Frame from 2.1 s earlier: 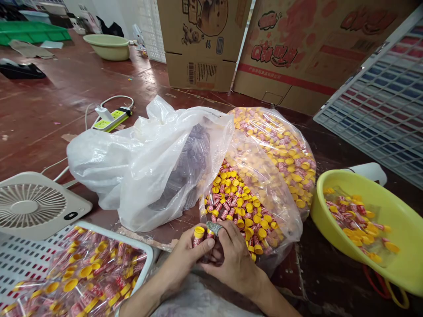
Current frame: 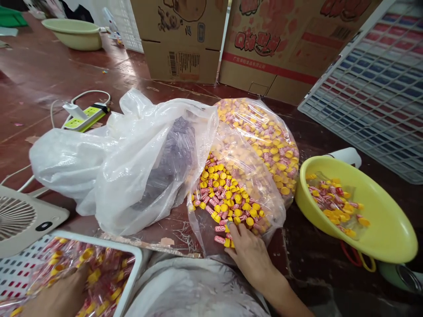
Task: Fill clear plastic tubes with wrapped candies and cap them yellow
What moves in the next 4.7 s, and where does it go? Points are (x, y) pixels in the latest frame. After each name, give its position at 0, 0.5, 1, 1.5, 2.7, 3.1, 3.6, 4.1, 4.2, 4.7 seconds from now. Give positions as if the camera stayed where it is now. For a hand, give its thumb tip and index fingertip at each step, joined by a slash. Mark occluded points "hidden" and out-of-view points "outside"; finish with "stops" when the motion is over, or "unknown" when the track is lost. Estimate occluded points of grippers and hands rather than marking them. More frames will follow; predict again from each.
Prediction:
clear plastic tube: hidden hidden hidden (195, 238) hidden (183, 238) (186, 230) (179, 235) (177, 236) (170, 242)
wrapped candy with yellow cap: hidden hidden hidden (219, 219) hidden (183, 232) (187, 223) (164, 193) (164, 198) (170, 236)
clear plastic tube: hidden hidden hidden hidden hidden (194, 234) (200, 231) (192, 232) (190, 233) (183, 234)
wrapped candy with yellow cap: hidden hidden hidden hidden hidden (202, 226) (200, 220) (193, 223) (190, 224) (183, 228)
wrapped candy with yellow cap: hidden hidden hidden hidden hidden hidden hidden (199, 224) (201, 226) (210, 210)
right hand: (232, 247)/(229, 230) (220, 225)/(217, 212) (221, 230)/(218, 229) (219, 222)/(220, 216) (205, 221)/(207, 222) (212, 224)/(216, 225) (192, 243)/(200, 219) (207, 227)/(203, 228) (209, 228)/(207, 230) (220, 213)/(218, 208)

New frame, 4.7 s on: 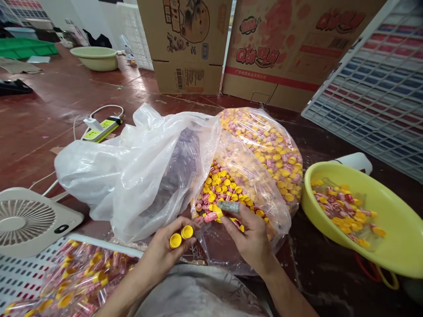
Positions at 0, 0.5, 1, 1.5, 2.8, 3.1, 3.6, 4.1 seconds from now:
white plastic bag of clear tubes: (140, 174) (140, 174) (140, 174) (129, 178) (127, 174) (128, 171) (126, 161) (118, 175)
wrapped candy with yellow cap: (175, 240) (180, 238) (120, 278) hidden hidden hidden hidden hidden
wrapped candy with yellow cap: (187, 232) (191, 230) (130, 261) hidden hidden hidden hidden hidden
clear plastic tube: (197, 225) (202, 240) hidden hidden hidden hidden hidden hidden
wrapped candy with yellow cap: (213, 215) (204, 228) (140, 260) hidden hidden hidden hidden hidden
left hand: (194, 236)/(194, 233) (204, 242)/(203, 228) (133, 275)/(137, 261) (109, 271)/(112, 245) (139, 171)/(116, 154) (135, 150)/(133, 162) (80, 110)/(82, 112) (68, 115)/(72, 130)
right hand: (223, 218)/(221, 213) (196, 260)/(202, 223) (191, 245)/(188, 214) (141, 164)/(131, 166) (110, 148)/(120, 145) (151, 211)/(154, 191) (182, 219)/(175, 219) (177, 219)/(186, 219)

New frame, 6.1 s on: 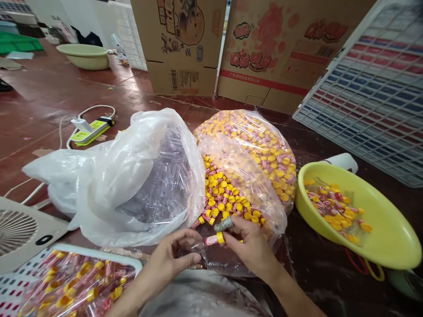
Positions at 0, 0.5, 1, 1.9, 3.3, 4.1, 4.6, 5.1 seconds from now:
clear plastic tube: (193, 245) (185, 262) hidden hidden hidden hidden hidden hidden
wrapped candy with yellow cap: (215, 239) (193, 261) hidden hidden hidden hidden hidden hidden
clear plastic tube: hidden hidden hidden hidden hidden (172, 256) (182, 264) hidden
wrapped candy with yellow cap: hidden hidden hidden hidden hidden (195, 251) (190, 261) hidden
left hand: (206, 254)/(202, 243) (194, 265)/(194, 266) unknown
right hand: (222, 233)/(226, 238) (199, 253)/(208, 253) (205, 227)/(196, 227) (192, 270)/(199, 252) (218, 225)/(211, 227) (201, 248)/(207, 251) (192, 261)/(202, 263) (195, 223)/(192, 220)

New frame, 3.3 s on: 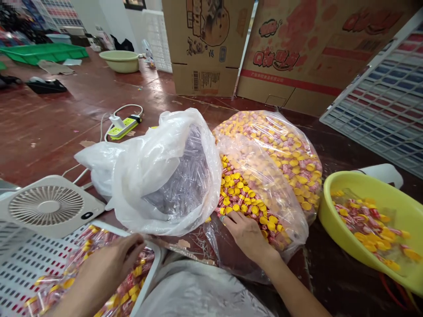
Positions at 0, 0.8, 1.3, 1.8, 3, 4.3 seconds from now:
clear plastic tube: hidden (190, 246) (197, 255) hidden hidden hidden
wrapped candy with yellow cap: hidden (210, 245) (205, 254) hidden hidden hidden
right hand: (231, 225)/(224, 225) (216, 244)/(222, 247) (207, 254)/(216, 258) (209, 219)/(207, 216) (219, 240)/(224, 245) (226, 222)/(221, 224)

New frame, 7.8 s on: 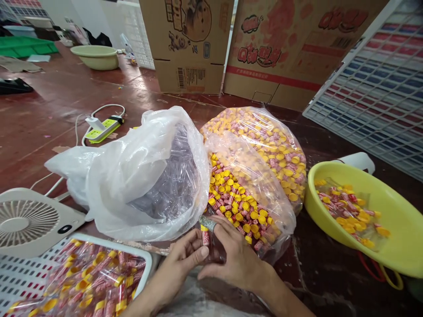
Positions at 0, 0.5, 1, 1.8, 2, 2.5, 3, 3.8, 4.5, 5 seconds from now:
clear plastic tube: (206, 244) (171, 227) (174, 220) (187, 253) (179, 261) (176, 262) hidden hidden (188, 259) hidden
wrapped candy with yellow cap: (205, 234) (173, 223) (176, 216) (187, 248) (179, 256) (176, 256) (149, 239) (157, 229) (187, 244) hidden
clear plastic tube: hidden hidden hidden (201, 258) (191, 264) (188, 265) (160, 239) (167, 231) (198, 255) hidden
wrapped candy with yellow cap: hidden hidden (232, 214) (201, 241) (192, 250) (189, 248) (160, 230) (168, 222) (198, 238) hidden
left hand: (212, 247)/(214, 240) (184, 218)/(185, 219) (191, 210)/(190, 202) (212, 250)/(204, 250) (204, 259)/(191, 257) (200, 253)/(189, 256) (171, 230)/(166, 232) (184, 226)/(179, 220) (212, 245)/(209, 243) unknown
right hand: (195, 271)/(202, 232) (222, 228)/(226, 215) (232, 218)/(232, 218) (190, 280)/(200, 243) (223, 225)/(225, 219) (218, 220)/(218, 213) (230, 220)/(225, 223) (238, 242)/(233, 245) (202, 277)/(208, 233) (240, 250)/(238, 237)

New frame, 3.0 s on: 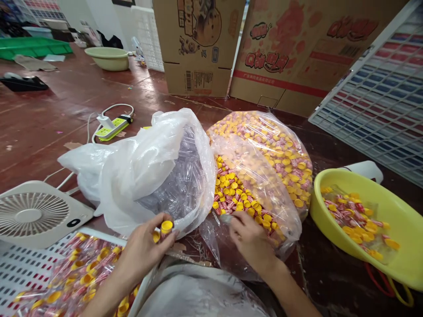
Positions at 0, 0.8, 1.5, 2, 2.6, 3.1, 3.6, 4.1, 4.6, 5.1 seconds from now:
wrapped candy with yellow cap: (156, 236) (164, 227) (193, 243) hidden hidden hidden hidden hidden hidden hidden
clear plastic tube: (166, 237) (174, 229) (204, 254) hidden hidden hidden hidden hidden hidden hidden
wrapped candy with yellow cap: (167, 228) (175, 221) (204, 238) hidden hidden hidden hidden hidden hidden hidden
clear plastic tube: hidden hidden hidden hidden hidden hidden (205, 247) (195, 237) (186, 229) (201, 244)
wrapped candy with yellow cap: hidden hidden hidden hidden (235, 241) (220, 225) (205, 234) (183, 198) (188, 225) (203, 237)
wrapped candy with yellow cap: hidden hidden hidden hidden hidden hidden hidden hidden (241, 226) (219, 236)
left hand: (177, 229)/(172, 230) (190, 225)/(185, 219) (219, 246)/(215, 244) unknown
right hand: (235, 222)/(230, 225) (242, 245)/(237, 247) (208, 277)/(214, 234) (244, 253)/(242, 239) (239, 241)/(236, 246) (225, 228)/(228, 222) (195, 264)/(202, 228) (245, 219)/(247, 219) (243, 214)/(237, 217) (219, 241)/(221, 240)

